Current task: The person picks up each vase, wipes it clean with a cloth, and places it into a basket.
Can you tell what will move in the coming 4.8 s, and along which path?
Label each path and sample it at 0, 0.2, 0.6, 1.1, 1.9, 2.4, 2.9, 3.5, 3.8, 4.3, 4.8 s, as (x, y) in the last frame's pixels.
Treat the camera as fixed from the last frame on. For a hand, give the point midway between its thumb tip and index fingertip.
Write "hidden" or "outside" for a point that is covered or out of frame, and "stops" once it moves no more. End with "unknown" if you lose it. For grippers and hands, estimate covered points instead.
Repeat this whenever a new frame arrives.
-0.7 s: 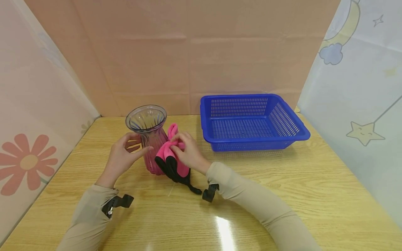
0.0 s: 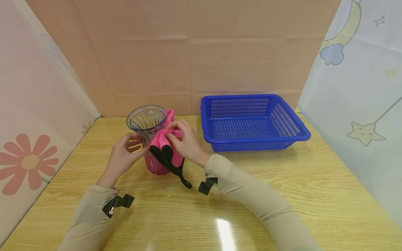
pink cloth with black trim: (168, 146) (168, 144) (169, 135) (168, 134) (169, 145) (172, 152) (174, 157) (175, 157) (172, 152) (169, 143) (169, 140)
right hand: (168, 133) (170, 129) (173, 120) (172, 119) (170, 132) (171, 139) (174, 145) (174, 144) (172, 139) (170, 129) (172, 125)

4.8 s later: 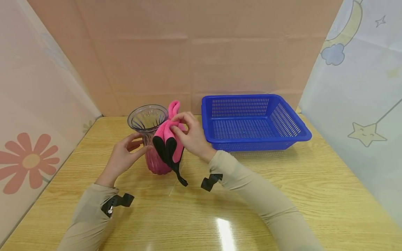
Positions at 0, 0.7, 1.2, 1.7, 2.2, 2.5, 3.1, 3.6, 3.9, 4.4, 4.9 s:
pink cloth with black trim: (170, 139) (170, 148) (173, 155) (174, 157) (171, 151) (169, 146) (170, 137) (172, 137) (171, 140) (171, 146) (174, 154)
right hand: (172, 125) (169, 136) (173, 143) (174, 145) (171, 138) (169, 132) (174, 123) (175, 122) (173, 126) (171, 133) (175, 141)

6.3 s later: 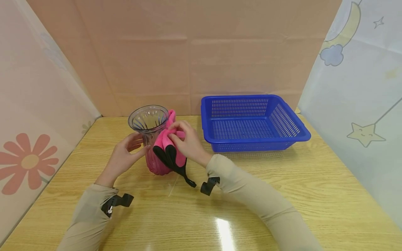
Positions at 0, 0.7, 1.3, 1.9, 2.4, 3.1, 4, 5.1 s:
pink cloth with black trim: (171, 146) (171, 136) (170, 143) (172, 149) (175, 155) (175, 154) (170, 145) (172, 150)
right hand: (171, 133) (175, 122) (171, 129) (171, 137) (175, 143) (174, 142) (171, 131) (172, 137)

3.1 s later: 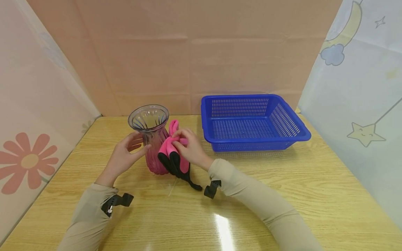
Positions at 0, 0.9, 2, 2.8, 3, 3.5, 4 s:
pink cloth with black trim: (175, 153) (170, 144) (172, 150) (176, 156) (178, 156) (186, 158) (201, 164)
right hand: (174, 141) (171, 131) (172, 137) (177, 145) (180, 144) (189, 147) (204, 155)

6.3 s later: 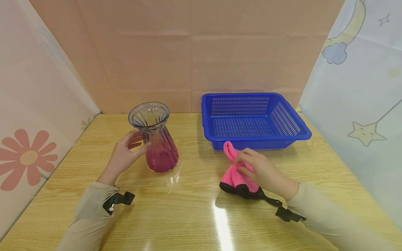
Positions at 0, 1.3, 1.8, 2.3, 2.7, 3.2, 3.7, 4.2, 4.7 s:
pink cloth with black trim: (241, 175) (228, 175) stops
right hand: (240, 170) (219, 180) (214, 182) (213, 182) (213, 180) (221, 165) (251, 143) (266, 140) (267, 141)

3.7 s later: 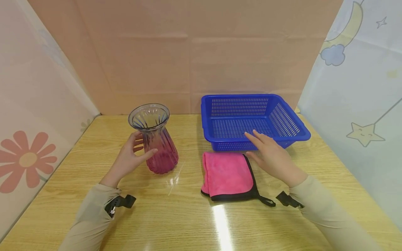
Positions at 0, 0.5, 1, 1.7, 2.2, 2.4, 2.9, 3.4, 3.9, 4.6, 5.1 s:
pink gradient glass vase: (155, 139) (155, 139) (155, 139) (155, 139) (155, 139) (155, 139) (155, 139) (165, 139) (167, 136) (166, 131) (166, 126)
left hand: (151, 141) (151, 141) (153, 143) (155, 145) (156, 143) (155, 143) (155, 143) (163, 144) (165, 141) (164, 135) (164, 131)
right hand: (251, 144) (266, 141) (266, 142) (266, 142) (265, 143) stops

